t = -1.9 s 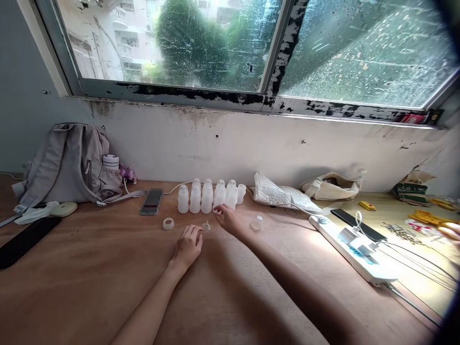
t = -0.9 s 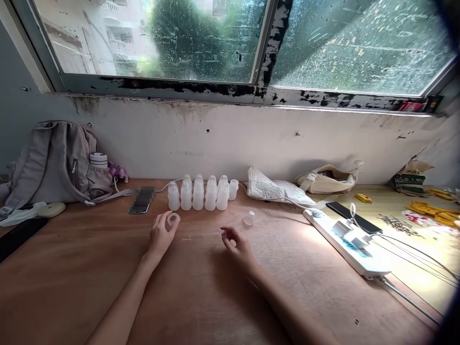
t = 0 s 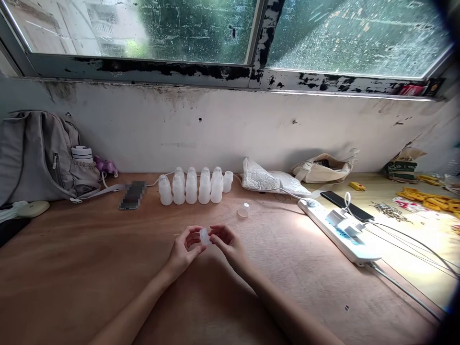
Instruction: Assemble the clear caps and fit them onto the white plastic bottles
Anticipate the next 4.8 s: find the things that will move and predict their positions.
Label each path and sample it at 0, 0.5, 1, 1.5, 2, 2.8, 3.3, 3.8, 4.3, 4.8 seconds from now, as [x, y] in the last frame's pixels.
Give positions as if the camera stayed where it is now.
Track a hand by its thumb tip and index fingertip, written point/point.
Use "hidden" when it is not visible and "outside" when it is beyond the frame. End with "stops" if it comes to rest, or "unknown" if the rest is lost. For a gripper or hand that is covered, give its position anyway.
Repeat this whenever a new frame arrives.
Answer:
translucent screw ring: [203, 236] [205, 242] [204, 248] [203, 248] [203, 250] [203, 244] [204, 245] [206, 250] [203, 243] [206, 249]
clear silicone nipple: [208, 236] [207, 242] [205, 248] [204, 248] [204, 246] stops
left hand: [206, 245]/[203, 230] [203, 241]/[206, 235] [203, 242]/[205, 240] [203, 242]/[201, 245] [201, 245]/[198, 249] [201, 241]/[201, 240] [203, 241]/[204, 243] [205, 245]/[201, 250] [202, 240]/[202, 237] [204, 246]/[202, 250]
right hand: [213, 236]/[212, 229] [209, 238]/[205, 237] [205, 242]/[204, 242] [204, 242]/[203, 244] [203, 243]/[201, 244] [204, 242]/[203, 241] [205, 240]/[204, 241] [207, 245]/[205, 248] [206, 241]/[204, 238] [206, 244]/[203, 244]

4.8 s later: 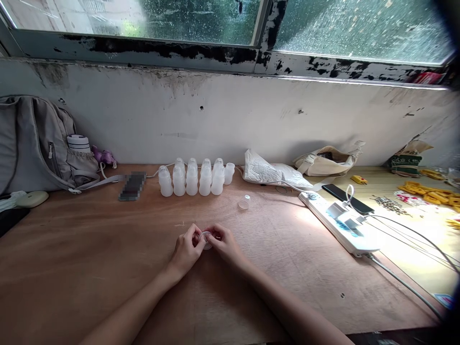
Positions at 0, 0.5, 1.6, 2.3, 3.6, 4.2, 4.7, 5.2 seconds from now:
white plastic bottle: [229, 173] [229, 173] [229, 173] [228, 175] [217, 220] [208, 226] [210, 227] [214, 228]
translucent screw ring: [206, 240] [206, 236] [196, 234] [184, 223] [187, 221] [191, 217] [191, 219] [196, 222]
clear silicone nipple: [205, 234] [206, 236] [198, 227] [185, 216] [187, 221] [184, 215] [187, 218] [189, 221]
left hand: [205, 236]/[203, 240] [203, 233]/[204, 231] [195, 234]/[195, 231] [185, 226]/[190, 215] [184, 214]/[191, 213] [188, 216]/[192, 211] [194, 221]/[194, 212] [197, 224]/[197, 216]
right hand: [206, 234]/[203, 235] [207, 233]/[205, 231] [208, 229]/[202, 226] [233, 173]/[231, 170] [216, 228]/[223, 207] [213, 235]/[211, 220] [213, 236]/[211, 219] [226, 218]/[215, 220]

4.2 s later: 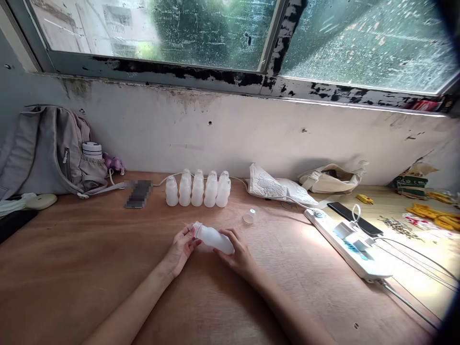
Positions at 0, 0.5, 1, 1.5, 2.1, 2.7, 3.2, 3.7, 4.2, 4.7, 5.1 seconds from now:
white plastic bottle: [216, 240] [218, 241] [223, 242] [229, 248] [225, 241] [221, 242] [216, 252] [220, 237] [219, 238] [227, 225] [199, 240]
translucent screw ring: [197, 229] [197, 231] [202, 234] [208, 247] [205, 241] [201, 244] hidden hidden hidden [213, 213] [197, 219]
clear silicone nipple: [190, 226] [193, 230] [196, 233] [201, 246] [198, 241] [195, 246] hidden hidden hidden [209, 207] [197, 211]
left hand: [194, 228]/[198, 223] [201, 233]/[200, 224] [203, 237]/[204, 228] [213, 252]/[212, 240] [210, 246]/[208, 233] [206, 253]/[209, 235] [195, 249]/[198, 251] [202, 244]/[203, 241] [201, 258]/[204, 254] [203, 227]/[195, 212] [206, 228]/[203, 227]
right hand: [218, 249]/[217, 233] [219, 250]/[218, 233] [233, 233]/[221, 234] [234, 229]/[222, 246] [231, 232]/[226, 238] [224, 243]/[225, 243] [214, 257]/[220, 252] [224, 237]/[224, 232] [223, 242]/[222, 242] [231, 230]/[230, 225] [221, 244]/[217, 230]

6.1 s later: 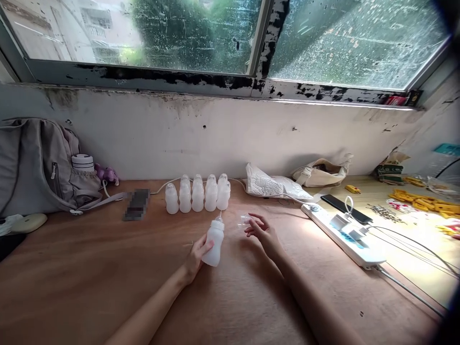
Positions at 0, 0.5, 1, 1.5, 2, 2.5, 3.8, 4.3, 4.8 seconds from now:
white plastic bottle: [213, 246] [204, 250] [203, 250] [203, 253] [208, 266] [209, 277] [212, 256] [243, 198] [233, 191]
translucent screw ring: [217, 226] [218, 237] [221, 244] [222, 250] [229, 268] [231, 275] [223, 240] [245, 190] [235, 183]
clear silicone nipple: [219, 218] [225, 234] [227, 241] hidden hidden hidden hidden hidden hidden
clear dome cap: [244, 223] [235, 233] [228, 241] [227, 247] [236, 267] [236, 275] [227, 233] [246, 187] [236, 179]
left hand: [214, 242]/[218, 234] [209, 249]/[205, 240] [206, 248]/[202, 243] [204, 249]/[200, 245] [206, 256]/[204, 257] [205, 264]/[202, 269] [214, 269]/[207, 252] [197, 247]/[193, 236] [195, 245]/[193, 238]
right hand: [251, 222]/[249, 216] [241, 229]/[236, 224] [234, 237]/[228, 233] [234, 242]/[230, 241] [235, 248]/[235, 262] [237, 254]/[234, 272] [211, 268]/[209, 250] [240, 205]/[245, 196] [231, 199]/[233, 192]

